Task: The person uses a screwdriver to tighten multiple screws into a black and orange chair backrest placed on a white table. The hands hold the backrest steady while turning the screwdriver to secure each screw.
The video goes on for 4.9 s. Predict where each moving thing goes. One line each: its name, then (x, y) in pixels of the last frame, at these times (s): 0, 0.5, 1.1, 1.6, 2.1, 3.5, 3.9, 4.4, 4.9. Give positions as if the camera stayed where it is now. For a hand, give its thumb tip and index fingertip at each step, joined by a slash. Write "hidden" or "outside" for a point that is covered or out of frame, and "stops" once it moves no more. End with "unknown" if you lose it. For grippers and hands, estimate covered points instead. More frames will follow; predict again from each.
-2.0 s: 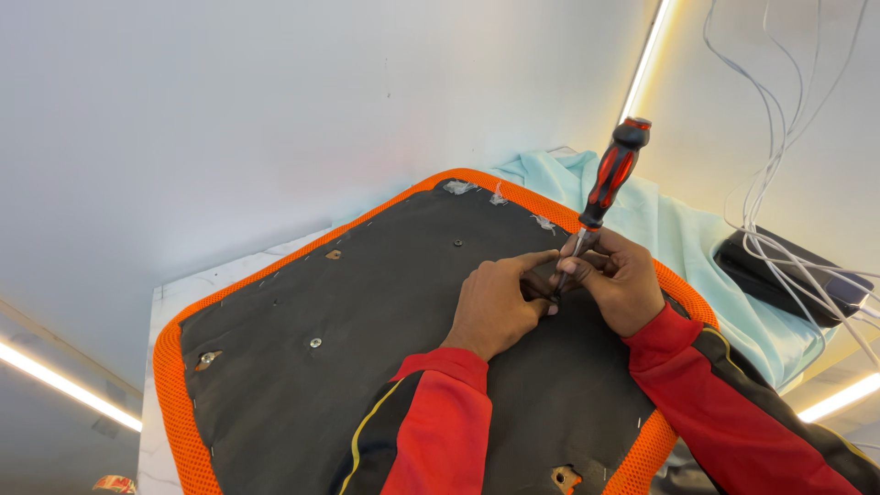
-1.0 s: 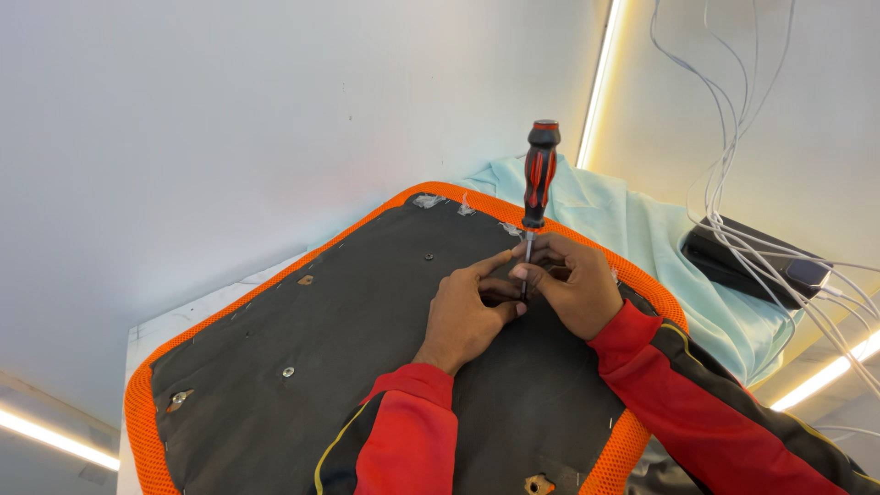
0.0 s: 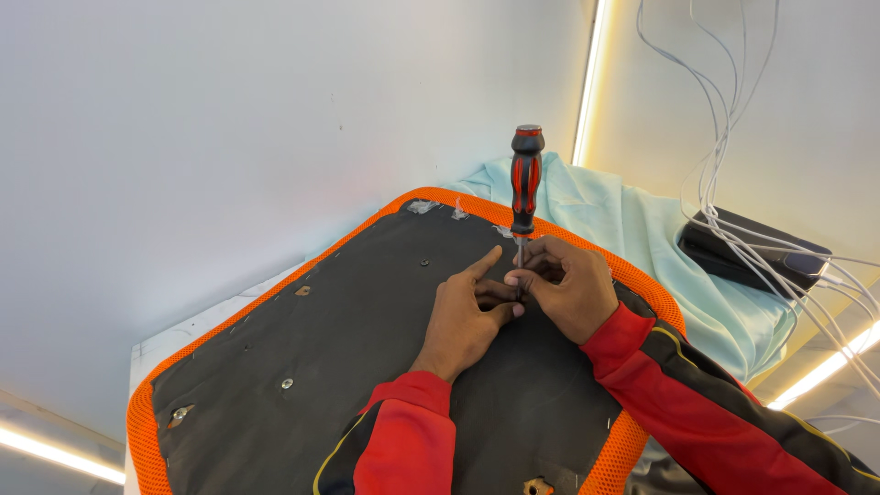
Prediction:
red and black screwdriver: (524, 199) (523, 203) (507, 210) (540, 204) (543, 208) (521, 205) (491, 216) (528, 209) (528, 203)
left hand: (519, 309)/(497, 247) (514, 310)/(503, 244) (520, 313)/(508, 245) (515, 322)/(496, 243) (508, 321)/(501, 249) (520, 326)/(493, 248) stops
right hand: (512, 277)/(522, 262) (515, 278)/(512, 266) (510, 284)/(513, 263) (522, 278)/(524, 259) (533, 281)/(519, 264) (516, 281)/(507, 272) (513, 286)/(506, 268) (509, 292)/(517, 274) (520, 277)/(518, 262)

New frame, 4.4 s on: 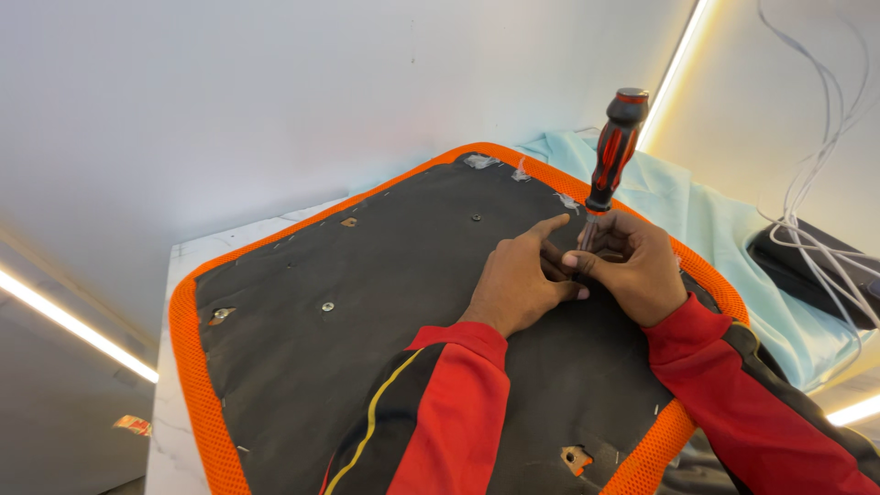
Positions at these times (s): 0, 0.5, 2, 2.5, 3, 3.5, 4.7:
red and black screwdriver: (608, 173) (610, 166) (619, 170) (601, 163) (600, 149) (611, 148) (616, 155)
left hand: (583, 294)/(565, 216) (579, 292)/(564, 217) (581, 293)/(573, 221) (574, 275)/(570, 218) stops
right hand: (570, 258)/(581, 241) (584, 244)/(584, 228) (587, 240)/(580, 222) (579, 231)/(574, 219) (578, 223)/(572, 212) (578, 228)/(578, 212) (575, 229)/(591, 216)

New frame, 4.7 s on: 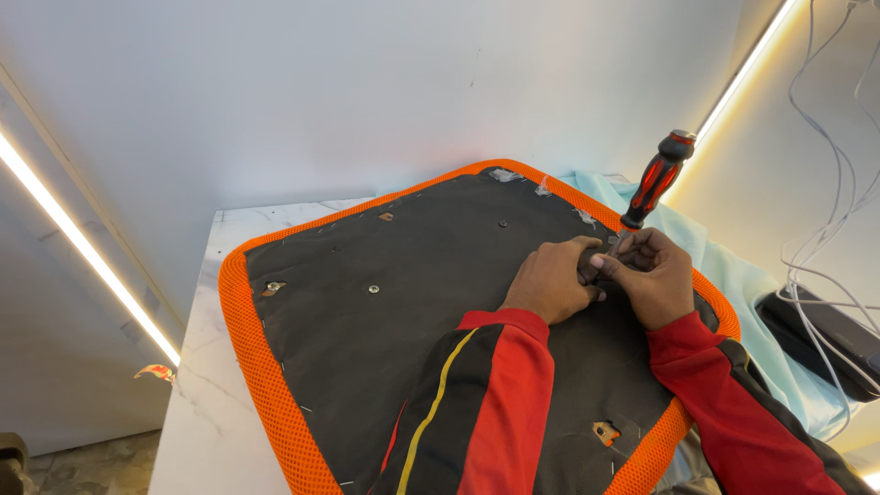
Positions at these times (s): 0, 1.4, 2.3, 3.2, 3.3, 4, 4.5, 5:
red and black screwdriver: (648, 194) (641, 194) (630, 195) (639, 196) (634, 195) (644, 197) (605, 197) (622, 199)
left hand: (601, 298)/(598, 242) (570, 281)/(572, 260) (574, 291)/(567, 273) (573, 289)/(566, 253) (574, 289)/(568, 250) (575, 288)/(575, 266) (580, 289)/(577, 251) (615, 229)/(607, 220)
right hand: (600, 257)/(616, 247) (612, 260)/(600, 236) (602, 263)/(596, 247) (602, 256)/(601, 243) (598, 255)/(601, 242) (603, 260)/(604, 250) (591, 268)/(586, 256) (602, 269)/(592, 251)

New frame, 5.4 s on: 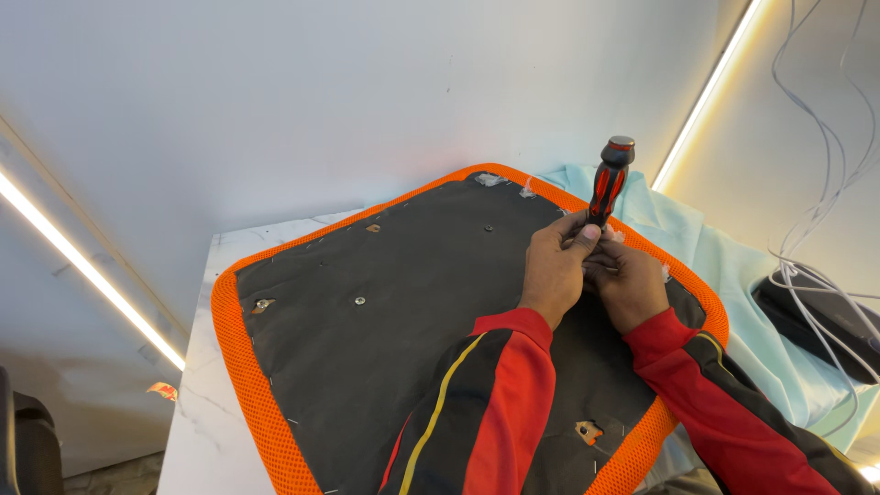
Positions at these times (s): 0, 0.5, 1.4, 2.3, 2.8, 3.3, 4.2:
red and black screwdriver: (604, 199) (605, 198) (452, 209) (441, 220) (422, 194) (429, 196) (402, 196)
black and orange chair backrest: (458, 319) (458, 319) (463, 326) (509, 328) (515, 319) stops
left hand: (592, 230)/(599, 221) (533, 271)/(541, 238) (355, 293)/(352, 260) (349, 303)/(285, 266) (403, 300)/(379, 303) (404, 303)/(387, 302) (400, 300)/(390, 298)
right hand: (586, 269)/(576, 246) (584, 266)/(578, 260) (438, 274)/(435, 271) (435, 257)/(433, 262) (403, 269)/(400, 263) (410, 271)/(406, 270) (400, 272)/(402, 257)

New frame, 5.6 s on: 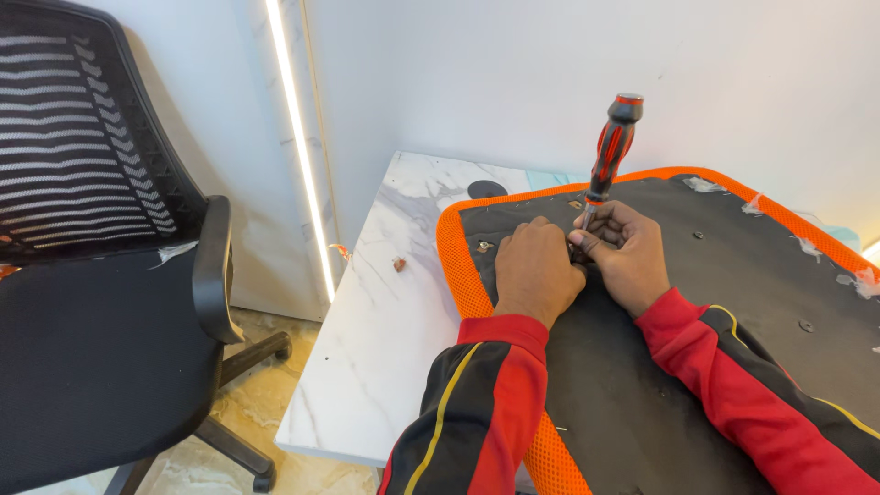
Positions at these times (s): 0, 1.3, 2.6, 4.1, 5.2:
red and black screwdriver: (606, 166) (620, 170) (612, 170) (621, 166) (629, 165)

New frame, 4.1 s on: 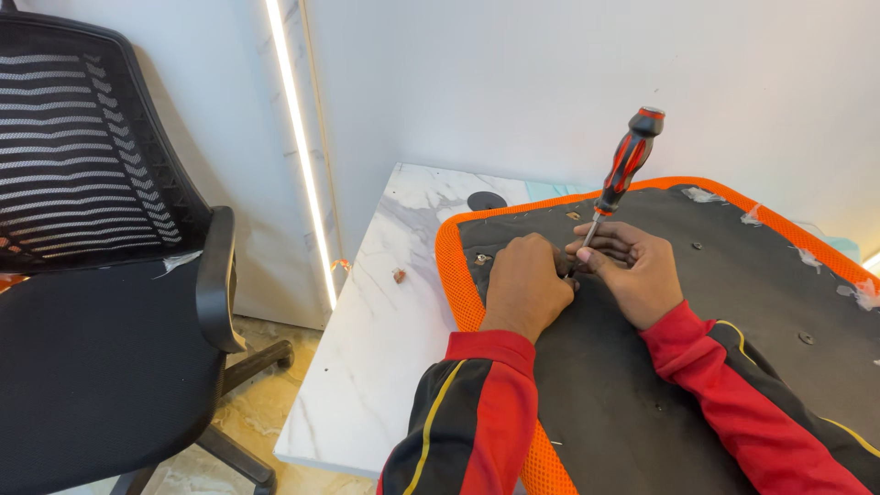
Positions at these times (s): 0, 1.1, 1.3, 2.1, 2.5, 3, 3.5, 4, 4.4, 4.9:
red and black screwdriver: (619, 179) (626, 177) (608, 173) (609, 172) (634, 184) (636, 177) (626, 172) (622, 170) (627, 170) (645, 176)
left hand: (575, 285)/(559, 273) (576, 284)/(558, 275) (578, 285)/(559, 271) (561, 278)/(559, 221) (566, 277)/(557, 227) (574, 284)/(564, 233) (573, 282)/(564, 232) (572, 284)/(563, 237) (571, 283)/(564, 241) (573, 282)/(565, 233)
right hand: (585, 254)/(581, 233) (582, 244)/(581, 227) (587, 244)/(576, 223) (586, 243)/(582, 225) (580, 241)/(578, 228) (581, 242)/(581, 227) (588, 239)/(587, 216) (593, 242)/(581, 220) (595, 245)/(585, 225) (577, 242)/(577, 226)

